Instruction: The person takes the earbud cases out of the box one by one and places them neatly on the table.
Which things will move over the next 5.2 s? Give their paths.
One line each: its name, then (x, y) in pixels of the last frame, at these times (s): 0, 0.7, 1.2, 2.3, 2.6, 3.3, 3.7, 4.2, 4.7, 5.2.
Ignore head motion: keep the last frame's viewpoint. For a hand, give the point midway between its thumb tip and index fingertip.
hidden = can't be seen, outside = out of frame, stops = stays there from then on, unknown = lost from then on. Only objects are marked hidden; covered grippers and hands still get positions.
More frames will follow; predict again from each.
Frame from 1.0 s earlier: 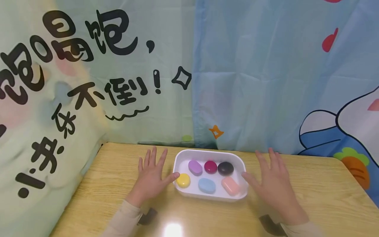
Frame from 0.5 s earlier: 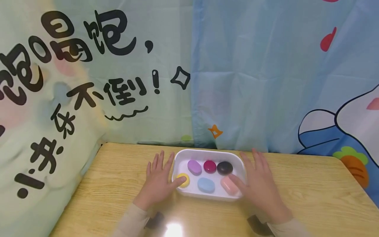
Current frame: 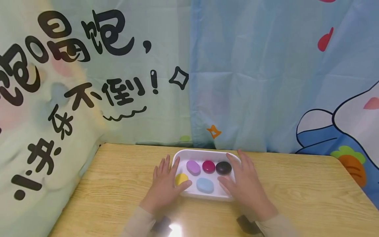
light blue earbud case: (205, 186) (205, 186) (205, 186) (206, 183) (208, 177) (218, 168) (227, 166) (238, 164) (246, 163) (255, 164)
right hand: (234, 162) (223, 168) (218, 175) (213, 177) (216, 173) (226, 163) (235, 160) (244, 159) (252, 158) (260, 157)

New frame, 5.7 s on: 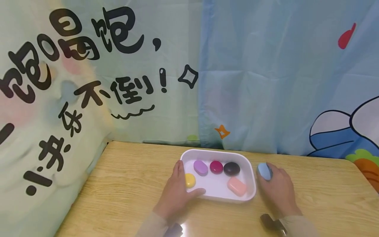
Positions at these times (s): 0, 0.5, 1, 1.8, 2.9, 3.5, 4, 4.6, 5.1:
pink rectangular earbud case: (237, 186) (237, 186) (237, 186) (237, 186) (237, 186) (231, 183) (229, 183) (233, 178) (241, 175)
right hand: (271, 164) (269, 167) (271, 166) (267, 163) (241, 175) (239, 176) (238, 176) (239, 168) (247, 168)

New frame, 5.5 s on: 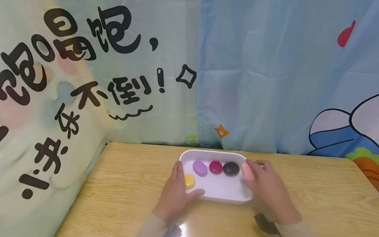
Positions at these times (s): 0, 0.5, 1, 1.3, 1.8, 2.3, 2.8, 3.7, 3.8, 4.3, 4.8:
pink rectangular earbud case: (248, 172) (257, 171) (267, 169) (271, 171) (277, 173) (276, 175) (277, 176) hidden hidden (280, 177) (280, 177)
right hand: (253, 166) (261, 165) (273, 163) (278, 164) (283, 166) (281, 169) (282, 168) (272, 161) (269, 160) (252, 161) (241, 163)

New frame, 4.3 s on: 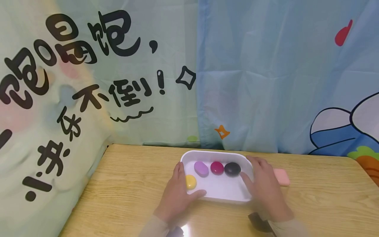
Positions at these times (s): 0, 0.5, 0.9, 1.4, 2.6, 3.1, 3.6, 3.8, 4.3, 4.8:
black oval earbud case: (232, 169) (232, 169) (229, 170) (228, 170) (228, 171) (230, 170) (235, 170) (238, 170) (245, 171) (256, 174)
right hand: (253, 161) (242, 164) (238, 166) (237, 162) (237, 168) (238, 165) (243, 165) (245, 164) (252, 165) (262, 168)

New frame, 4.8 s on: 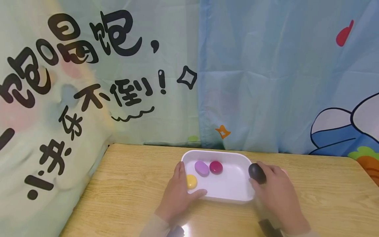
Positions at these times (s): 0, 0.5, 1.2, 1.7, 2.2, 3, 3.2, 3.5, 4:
black oval earbud case: (257, 174) (265, 179) (265, 187) (265, 189) stops
right hand: (263, 168) (270, 172) (273, 178) (272, 184) (272, 185) (273, 179) (273, 177) (269, 173) (252, 171)

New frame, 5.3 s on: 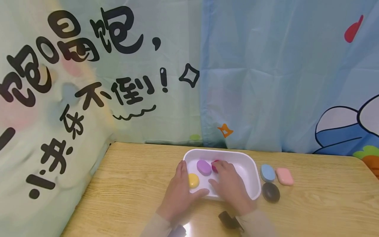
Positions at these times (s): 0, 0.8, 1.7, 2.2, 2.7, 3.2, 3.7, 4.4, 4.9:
purple oval earbud case: (204, 167) (203, 168) (203, 170) (203, 169) (205, 167) (209, 168) (214, 167) (227, 169) (238, 170)
right hand: (222, 168) (214, 166) (212, 166) (212, 163) (214, 159) (218, 160) (224, 160) (237, 163) (247, 165)

